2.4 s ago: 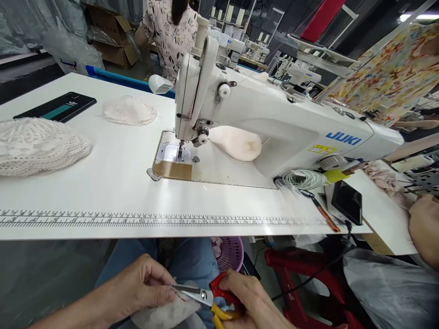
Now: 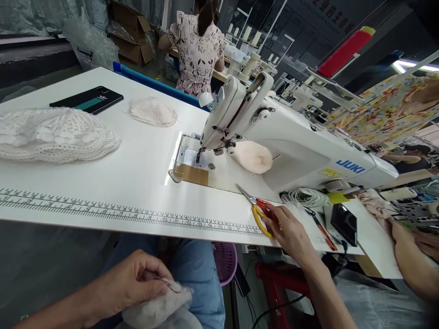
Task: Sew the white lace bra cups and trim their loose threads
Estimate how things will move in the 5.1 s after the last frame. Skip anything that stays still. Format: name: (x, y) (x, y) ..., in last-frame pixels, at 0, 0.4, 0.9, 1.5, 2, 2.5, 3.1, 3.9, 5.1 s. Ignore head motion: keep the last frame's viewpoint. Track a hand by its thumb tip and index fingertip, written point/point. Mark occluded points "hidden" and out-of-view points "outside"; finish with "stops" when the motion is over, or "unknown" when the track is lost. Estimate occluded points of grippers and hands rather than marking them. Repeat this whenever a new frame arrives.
scissors with red and yellow handles: (257, 207) (213, 292) (210, 295) (208, 291) (255, 235) (256, 209) stops
white lace bra cup: (159, 304) (164, 299) (163, 298) (166, 295) (181, 278) (166, 184) (155, 107) stops
left hand: (175, 287)/(171, 294) (178, 290)/(176, 298) (178, 291)/(176, 300) (181, 284)/(178, 296) (178, 289)/(167, 294) (149, 213)/(140, 225) (143, 73)/(140, 69) (73, 140)/(84, 141) (80, 121)/(83, 136)
right hand: (265, 216)/(263, 208) (228, 309)/(222, 287) (225, 310)/(216, 288) (217, 306)/(216, 290) (257, 240)/(256, 231) (132, 223)/(149, 219) (175, 88)/(175, 94) (112, 143)/(118, 138) (102, 135)/(91, 136)

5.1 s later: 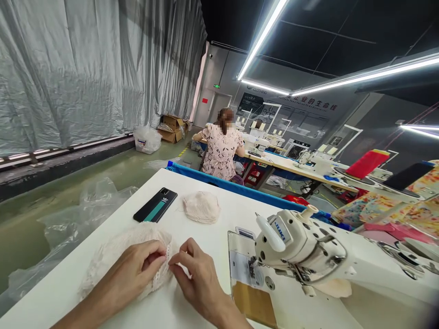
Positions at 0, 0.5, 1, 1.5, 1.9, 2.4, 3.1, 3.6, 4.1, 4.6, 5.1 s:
white lace cup piece: (130, 256) (152, 265) outside outside outside hidden hidden hidden hidden hidden hidden
left hand: (165, 256)/(162, 268) (155, 235)/(157, 249) unknown
right hand: (175, 266)/(168, 268) (163, 243)/(169, 235) unknown

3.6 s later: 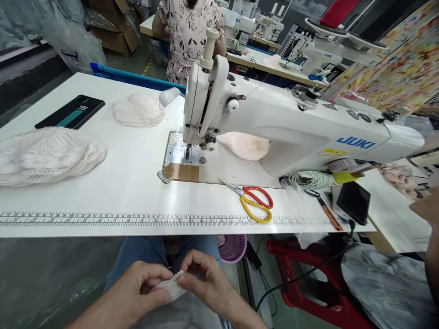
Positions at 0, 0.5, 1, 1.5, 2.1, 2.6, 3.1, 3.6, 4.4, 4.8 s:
scissors with red and yellow handles: (250, 198) (250, 198) (250, 198) (250, 198) (250, 198) (247, 198) (223, 284) (215, 290) stops
white lace cup piece: (171, 288) (171, 287) (171, 289) (175, 291) (183, 292) (183, 290) (179, 289) (176, 283) (178, 297) (177, 298)
left hand: (172, 295)/(172, 299) (173, 287)/(160, 298) (180, 281)/(182, 278) (191, 278)/(183, 295) (194, 279)/(184, 292) (192, 275)/(185, 287) (193, 278)/(185, 289) (188, 272)/(183, 289) (189, 289)/(183, 301) (187, 288)/(175, 303)
right hand: (176, 279)/(182, 277) (175, 275)/(182, 277) (176, 285)/(181, 282) (182, 295)/(188, 286) (197, 281)/(200, 289) (252, 202)/(249, 195) (229, 328)/(224, 275) (225, 315)/(218, 288) (224, 311)/(217, 294) (223, 305)/(217, 291)

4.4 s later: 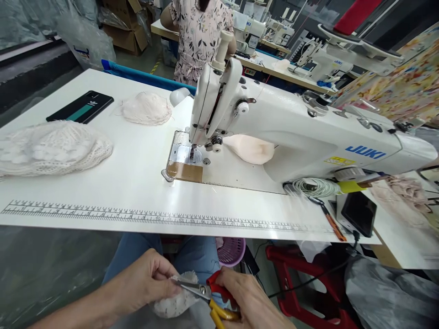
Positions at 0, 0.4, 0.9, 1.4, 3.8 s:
scissors with red and yellow handles: (211, 296) (213, 293) (216, 292) (212, 299) (276, 196)
white lace cup piece: (176, 296) (176, 298) (176, 303) (176, 305) (159, 176)
left hand: (188, 289)/(180, 301) (185, 288)/(173, 302) (187, 283)/(174, 309) (182, 287)/(160, 299) (160, 190)/(168, 183)
right hand: (221, 314)/(215, 296) (220, 309)/(215, 294) (222, 318)/(220, 294) (221, 315)/(213, 297) (212, 177)/(214, 182)

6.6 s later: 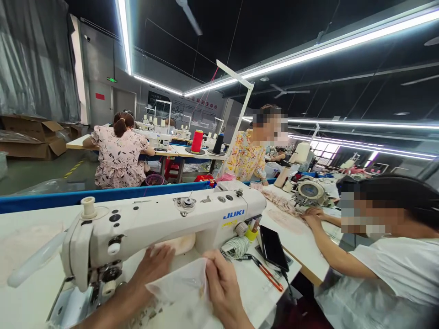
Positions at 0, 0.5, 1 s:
sheer pale lining piece: (180, 291) outside hidden
left hand: (178, 261)/(174, 251) outside unknown
right hand: (201, 256)/(195, 271) outside outside

